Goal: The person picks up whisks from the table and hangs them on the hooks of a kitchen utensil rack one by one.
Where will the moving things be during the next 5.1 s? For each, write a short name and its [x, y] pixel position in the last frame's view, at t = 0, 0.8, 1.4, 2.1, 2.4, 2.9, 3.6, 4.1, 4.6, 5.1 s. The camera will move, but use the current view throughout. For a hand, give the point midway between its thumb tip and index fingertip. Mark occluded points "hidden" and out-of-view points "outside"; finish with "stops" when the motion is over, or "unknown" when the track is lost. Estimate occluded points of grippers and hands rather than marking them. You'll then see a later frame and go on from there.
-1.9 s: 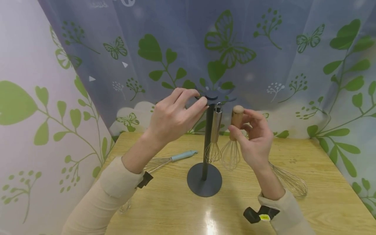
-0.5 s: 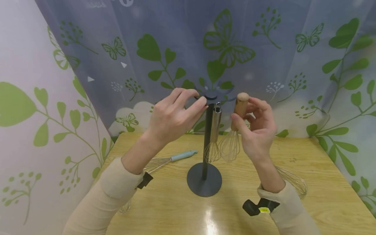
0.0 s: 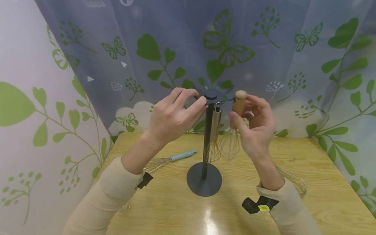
right hand: [236, 104] [232, 104] [232, 105] [229, 105] [228, 106] [228, 106] [227, 107] [227, 107] [230, 110] [236, 115]

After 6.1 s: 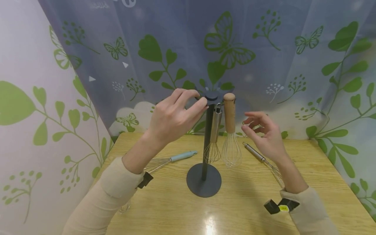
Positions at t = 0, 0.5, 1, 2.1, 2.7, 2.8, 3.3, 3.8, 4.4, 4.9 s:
right hand: [242, 122] [239, 124] [241, 124] [241, 128] [243, 133] [244, 134] [246, 138] [248, 140] [248, 142] [248, 146]

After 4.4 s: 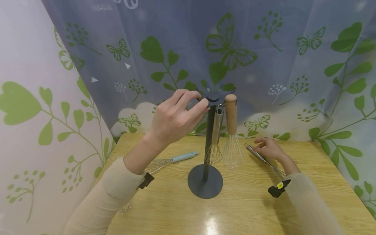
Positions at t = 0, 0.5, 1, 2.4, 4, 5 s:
large steel whisk: [274, 168] [274, 168] [274, 168] [270, 162] [257, 141] [248, 128]
right hand: [250, 144] [250, 147] [249, 148] [248, 144] [241, 121] [240, 111]

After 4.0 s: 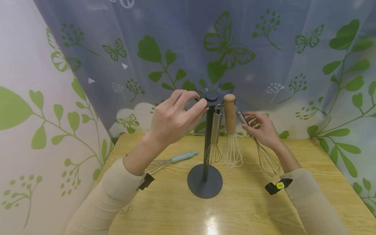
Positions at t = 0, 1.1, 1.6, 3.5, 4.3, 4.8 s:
large steel whisk: [256, 140] [247, 128] [246, 126] [243, 124] [242, 126] [240, 126]
right hand: [240, 120] [239, 110] [239, 108] [236, 108] stops

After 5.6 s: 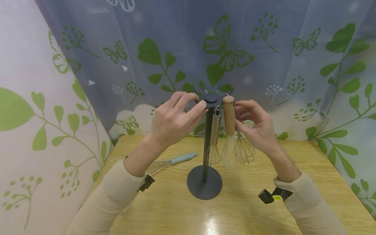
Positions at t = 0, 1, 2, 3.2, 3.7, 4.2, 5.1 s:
large steel whisk: [237, 129] [234, 134] [228, 136] [223, 133] stops
right hand: [233, 114] [231, 115] [230, 115] [226, 116] [230, 116] [236, 114] [241, 109]

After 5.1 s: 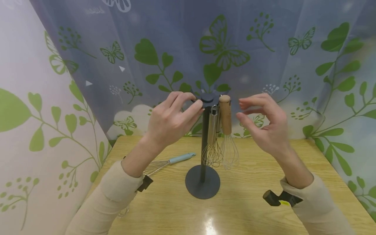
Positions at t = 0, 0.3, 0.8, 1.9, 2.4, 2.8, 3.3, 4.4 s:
left hand: [201, 106] [201, 107] [202, 106] [201, 106] [196, 107] [190, 114] [189, 125] [189, 139]
right hand: [237, 108] [233, 108] [221, 108] [216, 105] stops

